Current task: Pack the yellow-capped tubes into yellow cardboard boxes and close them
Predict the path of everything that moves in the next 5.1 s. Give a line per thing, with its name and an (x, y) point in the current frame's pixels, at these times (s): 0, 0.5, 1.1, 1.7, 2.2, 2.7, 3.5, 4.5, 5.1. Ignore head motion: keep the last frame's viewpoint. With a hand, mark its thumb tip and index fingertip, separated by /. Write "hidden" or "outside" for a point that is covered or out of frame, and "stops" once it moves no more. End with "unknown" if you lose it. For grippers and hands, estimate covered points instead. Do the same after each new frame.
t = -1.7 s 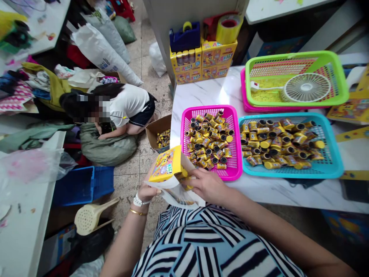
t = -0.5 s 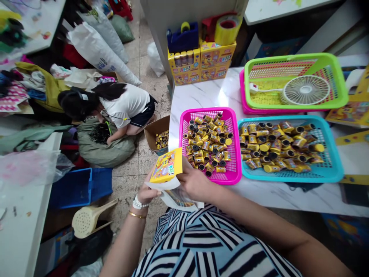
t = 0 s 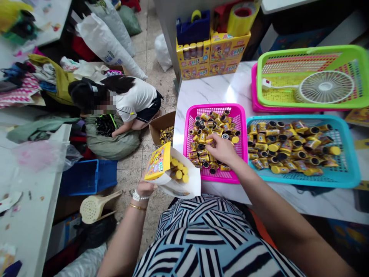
yellow cardboard box: (172, 172) (172, 176) (173, 182) (176, 183) (176, 185) (176, 185) (178, 182) (172, 160) (174, 161)
yellow-capped tube: (208, 141) (175, 163) hidden hidden hidden hidden hidden hidden hidden
yellow-capped tube: hidden hidden (205, 165) (190, 168) hidden hidden hidden hidden hidden
yellow-capped tube: hidden hidden hidden hidden hidden hidden hidden (202, 153) (185, 172)
right hand: (207, 146)/(206, 140) (171, 183)/(169, 176) (207, 168)/(212, 165) (187, 172)/(182, 165) (173, 177)/(170, 176) (203, 164)/(202, 161) (177, 169)/(172, 165) (206, 158)/(210, 154) (188, 175)/(185, 165)

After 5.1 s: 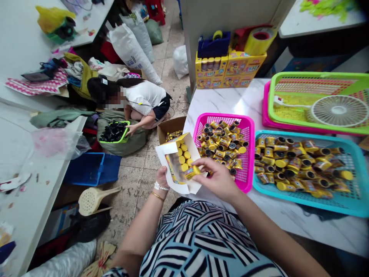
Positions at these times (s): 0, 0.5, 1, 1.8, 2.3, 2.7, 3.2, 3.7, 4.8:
yellow cardboard box: (180, 162) (180, 167) (182, 171) (185, 182) (172, 174) (154, 186) (174, 196) (185, 214) (188, 208)
yellow-capped tube: (192, 172) (185, 175) (186, 175) (184, 192) hidden hidden hidden hidden hidden
yellow-capped tube: hidden hidden hidden hidden hidden (199, 171) (168, 217) hidden hidden
yellow-capped tube: hidden hidden hidden hidden hidden hidden hidden (215, 165) (173, 221)
left hand: (166, 166)/(174, 156) (168, 173)/(176, 166) (169, 174)/(180, 164) (169, 183)/(183, 176) (152, 177)/(167, 166) (136, 188)/(150, 177) (156, 195)/(166, 188) (162, 217)/(181, 200) (168, 207)/(178, 200)
right hand: (194, 176)/(193, 166) (187, 191)/(178, 187) (190, 192)/(183, 186) (183, 201)/(180, 195) (213, 167)/(213, 163) (198, 177)/(198, 169) (162, 222)/(157, 217) (214, 164)/(214, 161) (176, 234)/(164, 217)

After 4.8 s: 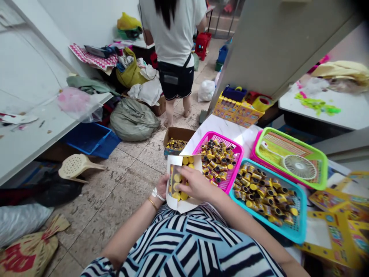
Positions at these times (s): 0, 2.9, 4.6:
yellow cardboard box: (183, 182) (180, 172) (176, 172)
left hand: (170, 176)/(178, 174) (176, 157)/(183, 155) (175, 151)/(181, 156)
right hand: (177, 185)/(172, 174) (202, 158)/(199, 158) (178, 158)/(180, 159)

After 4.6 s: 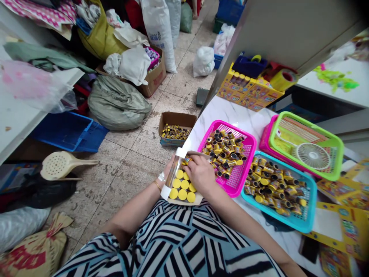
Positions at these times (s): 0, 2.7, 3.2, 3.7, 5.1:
yellow cardboard box: (182, 180) (189, 177) (191, 177) (187, 179) hidden
yellow-capped tube: hidden (197, 174) (195, 159) (197, 165) hidden
left hand: (177, 153)/(186, 159) (179, 156)/(193, 161) (180, 157)/(196, 162) (177, 158)/(191, 157) unknown
right hand: (184, 165)/(186, 164) (196, 177)/(195, 172) (196, 160)/(198, 154) (200, 169)/(198, 166) (176, 185)/(177, 168)

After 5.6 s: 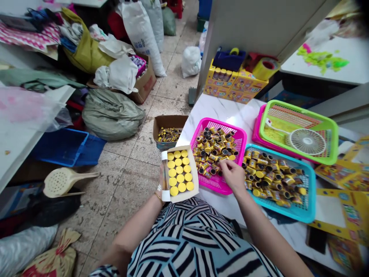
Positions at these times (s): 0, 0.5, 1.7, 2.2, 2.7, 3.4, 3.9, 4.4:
yellow cardboard box: (179, 174) (192, 172) (192, 181) (188, 191) (196, 192) (193, 194) (190, 193) (190, 190)
yellow-capped tube: hidden hidden (212, 188) (208, 195) (215, 199) (211, 198) (209, 197) (208, 194)
yellow-capped tube: hidden hidden hidden (209, 173) (225, 191) (207, 188) (205, 187) (204, 185)
left hand: (166, 164)/(183, 163) (175, 167)/(192, 163) (174, 180)/(180, 163) (168, 189)/(171, 169) (175, 189)/(178, 168) (170, 189)/(173, 169) (169, 187)/(174, 168) (169, 184)/(174, 166)
right hand: (218, 163)/(217, 167) (218, 180)/(216, 174) (219, 182)/(216, 179) (212, 174)/(212, 169) (230, 199)/(224, 186) (229, 167)/(230, 174) (219, 173)/(219, 172) (218, 177)/(211, 169)

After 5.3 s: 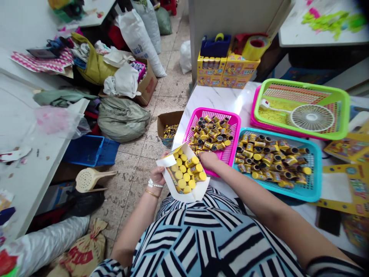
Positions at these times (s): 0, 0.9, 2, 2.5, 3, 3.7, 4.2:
yellow cardboard box: (185, 172) (183, 174) (184, 173) (180, 169) (177, 163) (179, 174) (180, 171)
yellow-capped tube: hidden hidden (186, 150) (177, 147) (167, 145) hidden hidden
yellow-capped tube: hidden hidden hidden (210, 154) (206, 155) (193, 182) (193, 180)
left hand: (165, 169)/(169, 154) (164, 170)/(168, 156) (166, 167)/(171, 152) (161, 167)/(167, 160) (159, 167)/(161, 155) (160, 173)/(165, 160) (160, 171)/(166, 161)
right hand: (200, 162)/(201, 160) (198, 157)/(195, 156) (183, 154)/(185, 145) (216, 155)/(215, 154) (209, 158)/(207, 152) (205, 156)/(204, 154) (196, 160)/(193, 152)

